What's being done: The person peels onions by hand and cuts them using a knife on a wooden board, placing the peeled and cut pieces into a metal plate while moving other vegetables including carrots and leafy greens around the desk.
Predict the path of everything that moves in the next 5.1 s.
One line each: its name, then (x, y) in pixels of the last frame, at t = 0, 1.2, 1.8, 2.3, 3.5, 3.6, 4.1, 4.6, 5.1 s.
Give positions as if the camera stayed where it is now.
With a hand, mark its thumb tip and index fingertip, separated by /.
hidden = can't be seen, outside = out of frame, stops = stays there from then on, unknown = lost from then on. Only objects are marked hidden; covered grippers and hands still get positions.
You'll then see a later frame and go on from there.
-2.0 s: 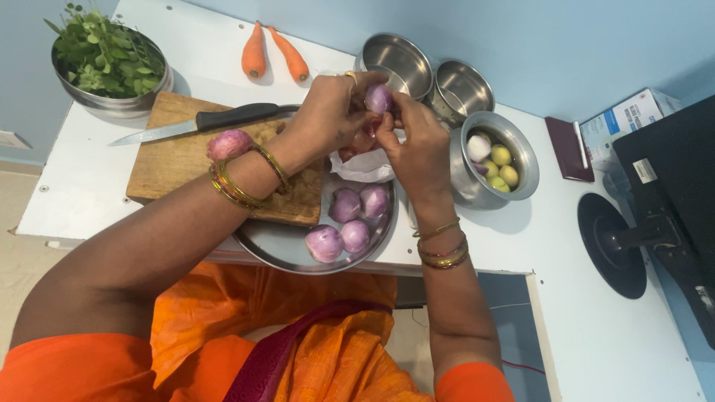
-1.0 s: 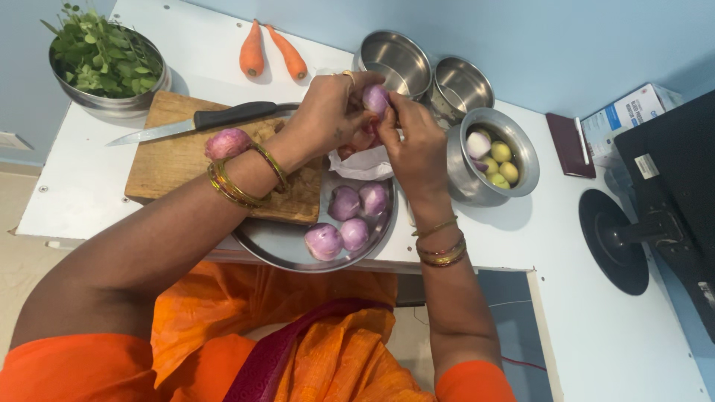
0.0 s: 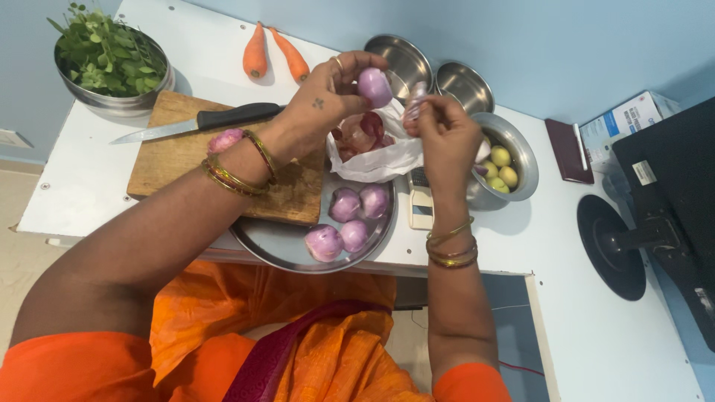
purple onion: (374, 87) (364, 202) (340, 230) hidden (346, 218) stops
pinkish-red onion: (228, 142) (228, 142) (228, 142) (230, 157) (401, 116) (400, 117) (399, 118) (397, 120) (393, 120)
left hand: (367, 107)/(384, 66) (363, 56)/(364, 63) (241, 83)/(242, 71) (234, 84)/(235, 66) (389, 119)/(398, 96) (384, 118)/(394, 96) (378, 114)/(389, 100) (378, 122)/(382, 107) (373, 130)/(379, 108)
right hand: (423, 101)/(418, 98) (365, 227)/(351, 186) (331, 247)/(321, 204) (222, 192)/(198, 147) (400, 127)/(402, 100) (396, 127)/(399, 100) (392, 127)/(398, 103) (388, 129)/(394, 103) (385, 130)/(394, 103)

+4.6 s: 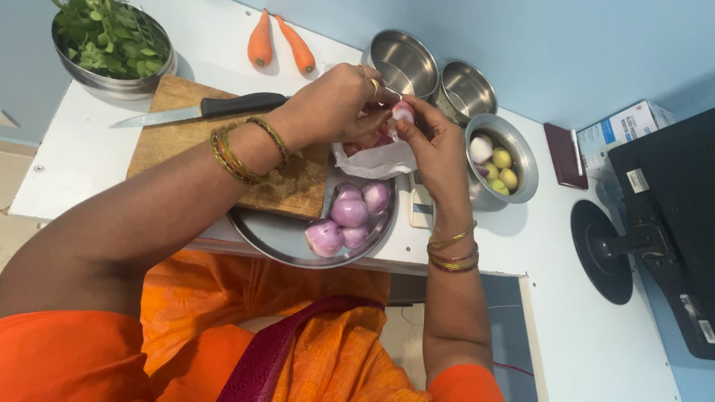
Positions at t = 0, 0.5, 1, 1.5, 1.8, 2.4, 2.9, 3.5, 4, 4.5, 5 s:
pinkish-red onion: (402, 115) (397, 115) (392, 114) (398, 116) (398, 116) (402, 113) (404, 111) (407, 112) (399, 117) (417, 118) (414, 118)
left hand: (386, 116)/(391, 101) (381, 123)/(387, 102) (377, 109)/(377, 102) (384, 109)/(394, 96) (389, 107)/(389, 96) (385, 88)/(388, 90) (379, 115)/(393, 88) (388, 108)/(397, 96) (389, 100)/(398, 83) (371, 103)/(384, 95) (397, 100)/(406, 87)
right hand: (396, 123)/(403, 97) (392, 124)/(402, 98) (387, 120)/(393, 100) (397, 121)/(403, 100) (393, 125)/(401, 100) (396, 127)/(404, 94) (408, 115)/(407, 93) (395, 121)/(400, 89) (386, 134)/(393, 94) (398, 137)/(417, 91) (390, 129)/(416, 97)

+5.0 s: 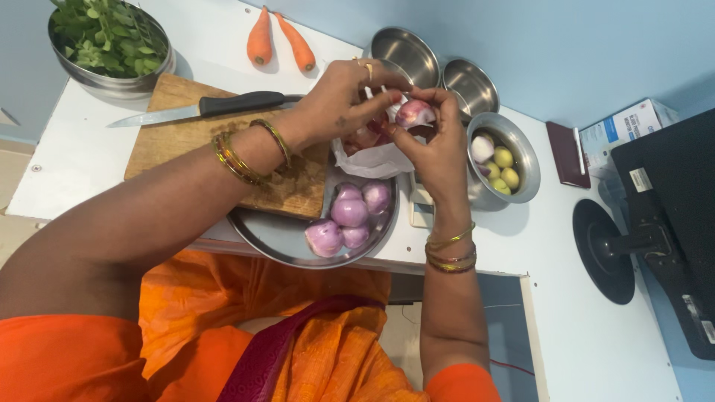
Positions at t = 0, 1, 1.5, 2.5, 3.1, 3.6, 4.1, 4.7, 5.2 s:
pinkish-red onion: (414, 115) (405, 115) (402, 115) (401, 109) (403, 110) (408, 107) (402, 106) (414, 107) (425, 104)
left hand: (398, 97)/(407, 84) (389, 111)/(387, 100) (385, 104)/(382, 99) (389, 113)/(388, 99) (379, 101)/(380, 94) (379, 124)/(397, 81) (394, 122)/(402, 84) (387, 119)/(382, 99) (376, 132)/(374, 118)
right hand: (390, 127)/(417, 94) (391, 133)/(400, 96) (394, 135)/(398, 89) (390, 126)/(407, 90) (406, 119)/(400, 86) (426, 112)/(415, 88) (419, 104)/(407, 93) (439, 102)/(428, 86) (455, 100)/(443, 86)

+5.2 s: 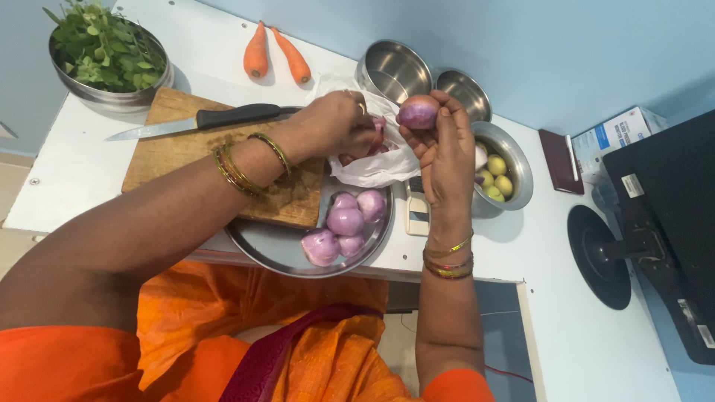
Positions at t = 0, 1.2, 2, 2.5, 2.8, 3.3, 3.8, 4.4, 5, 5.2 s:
pinkish-red onion: (419, 113) (407, 119) (401, 120) (402, 121) (400, 122) (405, 122) (403, 126) stops
left hand: (372, 141)/(370, 127) (392, 122)/(400, 99) (389, 108)/(388, 93) (375, 121)/(389, 107) (385, 138)/(395, 103) (389, 119)/(388, 107) (366, 115)/(364, 99) (385, 127)/(391, 106) (383, 121)/(386, 104) (382, 121)/(384, 106)
right hand: (448, 109)/(436, 95) (430, 113)/(413, 113) (424, 115)/(406, 111) (427, 114)/(411, 108) (422, 113)/(409, 107) (396, 134)/(406, 105) (394, 142)/(409, 107) (394, 148)/(415, 117) (389, 143)/(405, 110) (390, 144)/(405, 112)

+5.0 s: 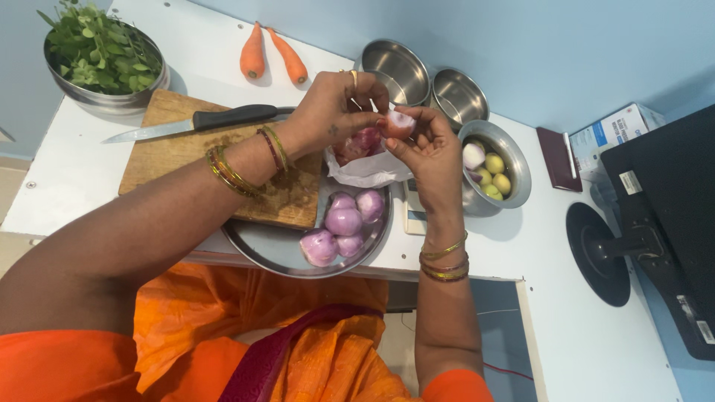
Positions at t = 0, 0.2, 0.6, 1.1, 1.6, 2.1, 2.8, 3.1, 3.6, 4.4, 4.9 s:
pinkish-red onion: (397, 124) (395, 126) (399, 122) (395, 121) (390, 121) (409, 110) (392, 119) (394, 113) (406, 100) (389, 112) (383, 118)
left hand: (380, 121)/(382, 104) (379, 121)/(380, 106) (380, 119)/(376, 109) (379, 108)/(383, 103) (370, 106)/(369, 105) (371, 109)/(371, 106) (376, 100)/(374, 93) (369, 102)/(371, 96) (385, 91)/(376, 91) (384, 99)/(397, 91) (390, 132)/(401, 105)
right hand: (386, 143)/(402, 110) (387, 144)/(401, 112) (391, 140)/(406, 111) (391, 136)/(403, 110) (386, 137)/(399, 111) (403, 118)/(420, 101) (383, 134)/(402, 98) (381, 123)/(403, 92) (399, 117)/(418, 88) (399, 117)/(400, 110) (422, 113)/(421, 101)

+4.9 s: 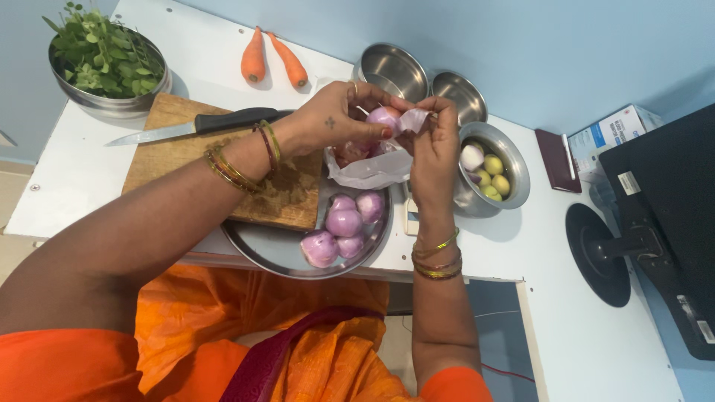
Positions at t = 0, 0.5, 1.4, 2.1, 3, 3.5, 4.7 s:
pinkish-red onion: (383, 122) (381, 109) (381, 131) (363, 199) (345, 192) stops
slender orange carrot: (289, 60) (289, 60) (289, 60) (289, 60) (284, 59) (281, 59) (408, 93)
white plastic bag of onion peels: (365, 148) (365, 148) (365, 148) (372, 142) (342, 137) (346, 133) (353, 137)
left hand: (389, 136)/(400, 109) (379, 126)/(391, 93) (380, 143)/(389, 101) (331, 118)/(321, 101) (297, 69)/(304, 52) (256, 78)/(248, 64) (338, 98)/(307, 94)
right hand: (421, 117)/(420, 105) (439, 106)/(439, 101) (369, 152)/(385, 106) (353, 212)/(363, 185) (390, 133)/(398, 114) (268, 65)/(281, 32) (393, 136)/(403, 99)

